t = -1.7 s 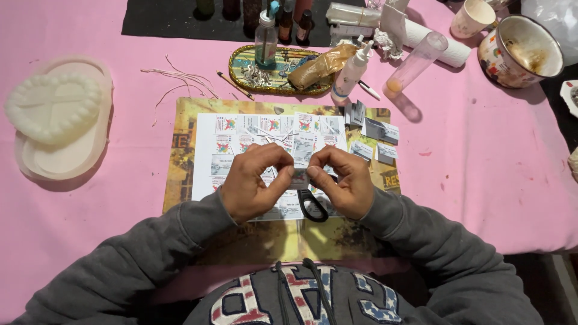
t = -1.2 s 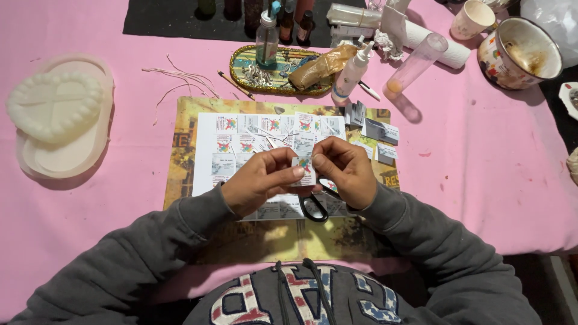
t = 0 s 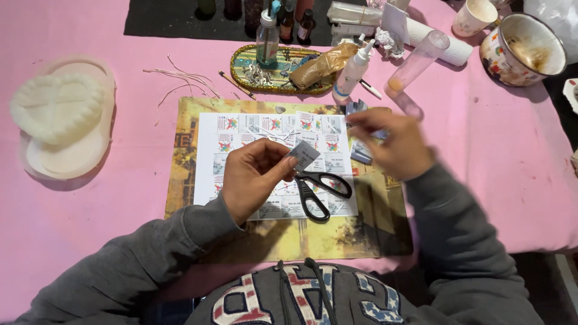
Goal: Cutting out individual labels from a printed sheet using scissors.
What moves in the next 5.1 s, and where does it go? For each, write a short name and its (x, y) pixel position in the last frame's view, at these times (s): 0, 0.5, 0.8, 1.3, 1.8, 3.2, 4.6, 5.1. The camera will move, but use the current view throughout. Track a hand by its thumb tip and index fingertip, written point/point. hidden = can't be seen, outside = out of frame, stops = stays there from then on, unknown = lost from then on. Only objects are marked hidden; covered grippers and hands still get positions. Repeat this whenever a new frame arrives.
bunch of folded paper labels: (378, 122) (378, 119) (359, 137) (342, 151) (311, 161) (305, 161) (374, 116) (377, 116)
left hand: (292, 162)/(291, 158) (293, 164)/(291, 160) (293, 164)/(292, 160) (296, 166)/(294, 162) (293, 163)/(294, 158) (297, 166)/(301, 143) (267, 151)/(261, 141) (302, 140)/(303, 113)
right hand: (353, 134)/(349, 122) (380, 119)/(377, 110) (365, 140)/(364, 139) (343, 156)/(348, 152) (323, 179)/(314, 156) (316, 179)/(325, 165) (376, 121)/(385, 113) (304, 205)/(301, 176)

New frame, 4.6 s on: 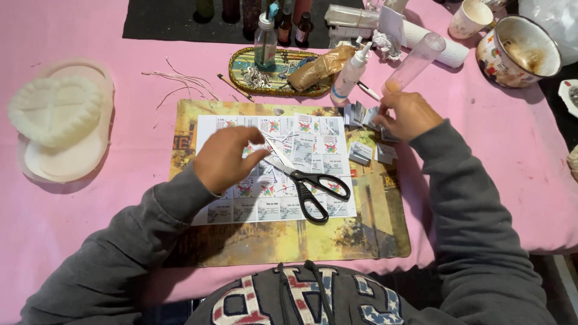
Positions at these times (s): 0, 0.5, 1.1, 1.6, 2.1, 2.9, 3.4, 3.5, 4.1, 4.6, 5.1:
black-handled scissors: (296, 175) (296, 187) (311, 186) (332, 168) (358, 146) (368, 139) (318, 185) (305, 210) (303, 173) (309, 169) (335, 170)
printed label strip: (304, 142) (304, 142) (304, 142) (301, 160) (301, 155) (305, 137) (231, 77) (232, 70) (286, 78) (293, 79) hidden
left hand: (265, 153)/(260, 143) (300, 142)/(301, 115) (298, 153)/(289, 109) (294, 149)/(291, 110) (274, 150)/(296, 135) (271, 139)/(273, 127) (229, 85)/(233, 70) (229, 83)/(232, 65) (246, 98)/(247, 73) (251, 97)/(250, 70) (279, 120)/(283, 97)
right hand: (374, 123)/(382, 115) (302, 207)/(299, 178) (311, 200)/(313, 176) (318, 188)/(313, 177) (347, 129)/(336, 133) (372, 116)/(357, 132) (326, 171)/(310, 183) (315, 210)/(302, 221) (316, 187)/(286, 177) (302, 211)/(290, 188) (341, 213)/(307, 177)

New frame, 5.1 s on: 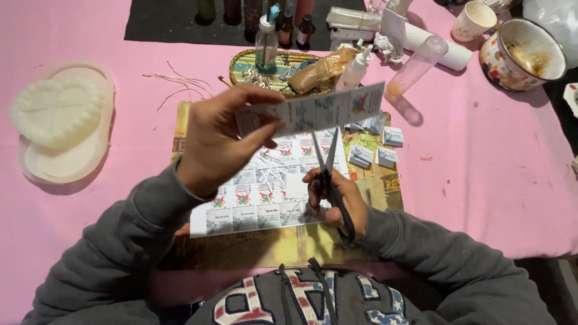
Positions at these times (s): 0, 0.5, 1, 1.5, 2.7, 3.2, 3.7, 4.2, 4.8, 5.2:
printed label strip: (312, 113) (328, 137) (328, 139) (330, 140) (329, 137) (330, 133) stops
left hand: (276, 123)/(280, 99) (300, 146)/(303, 125) (303, 150)/(306, 128) (304, 151)/(308, 129) (302, 148)/(306, 128) (299, 146)/(304, 124) stops
right hand: (339, 217)/(306, 180) (342, 210)/(312, 179) (338, 208)/(312, 177) (340, 210)/(312, 177) (333, 207)/(314, 175) (329, 206)/(316, 176) (327, 207)/(314, 180) (325, 205)/(316, 179) (323, 203)/(317, 183) (322, 201)/(318, 186)

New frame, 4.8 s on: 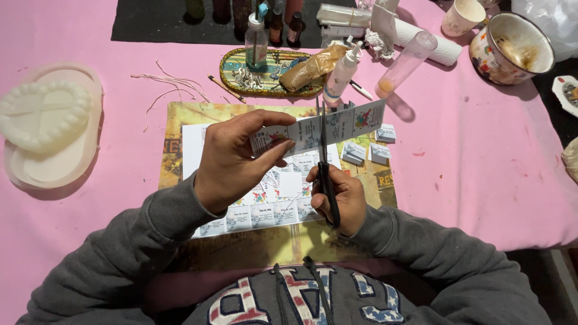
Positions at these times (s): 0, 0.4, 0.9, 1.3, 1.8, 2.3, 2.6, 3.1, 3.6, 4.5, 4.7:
black-handled scissors: (323, 166) (325, 166) (332, 162) (328, 166) (328, 164) (316, 177) stops
printed label strip: (319, 130) (318, 130) (282, 128) (286, 122) (295, 127) (289, 119) (294, 127) stops
left hand: (288, 145)/(292, 121) (290, 145)/(293, 122) (283, 134)/(282, 122) (279, 128)/(280, 119) (281, 143)/(295, 132) (293, 146)/(290, 120) (298, 151)/(296, 128) stops
right hand: (316, 201)/(310, 181) (314, 200)/(311, 185) (325, 195)/(314, 177) (327, 200)/(308, 178) (327, 198)/(308, 177) (317, 214)/(298, 185) (315, 212)/(299, 187) (315, 212)/(299, 186) (314, 211)/(299, 185) (307, 207)/(301, 188) (307, 207)/(301, 189)

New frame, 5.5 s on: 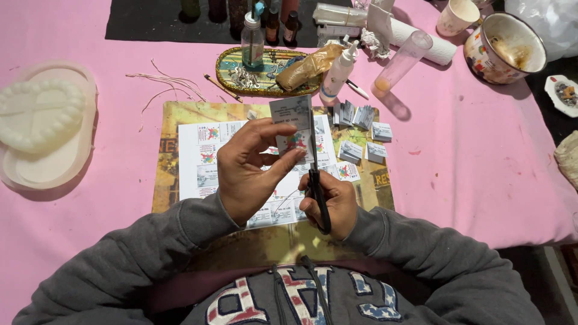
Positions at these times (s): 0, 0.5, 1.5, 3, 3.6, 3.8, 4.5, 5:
printed label strip: (293, 130) (299, 136) (301, 141) (286, 141) stops
left hand: (298, 155)/(293, 128) (302, 160)/(299, 135) (305, 164)/(302, 139) (292, 148)/(283, 142) (294, 149)/(288, 145) stops
right hand: (301, 203)/(302, 191) (301, 194)/(305, 194) (304, 192)/(307, 193) (321, 208)/(304, 182) (322, 205)/(304, 181) stops

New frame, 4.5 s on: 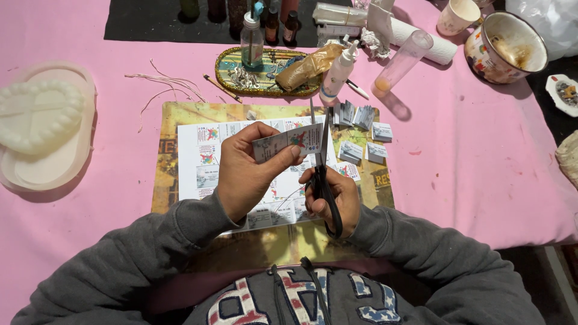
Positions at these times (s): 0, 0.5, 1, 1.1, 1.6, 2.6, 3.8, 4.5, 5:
black-handled scissors: (321, 169) (321, 169) (321, 169) (321, 169) (322, 169) (322, 169) (321, 169) (321, 168) (339, 158)
right hand: (319, 204)/(303, 182) (320, 204)/(304, 181) (319, 203)/(303, 180) (319, 203)/(303, 180) (322, 205)/(303, 180) (323, 205)/(302, 180) (314, 201)/(306, 186) (310, 198)/(309, 189) (320, 185)/(315, 174)

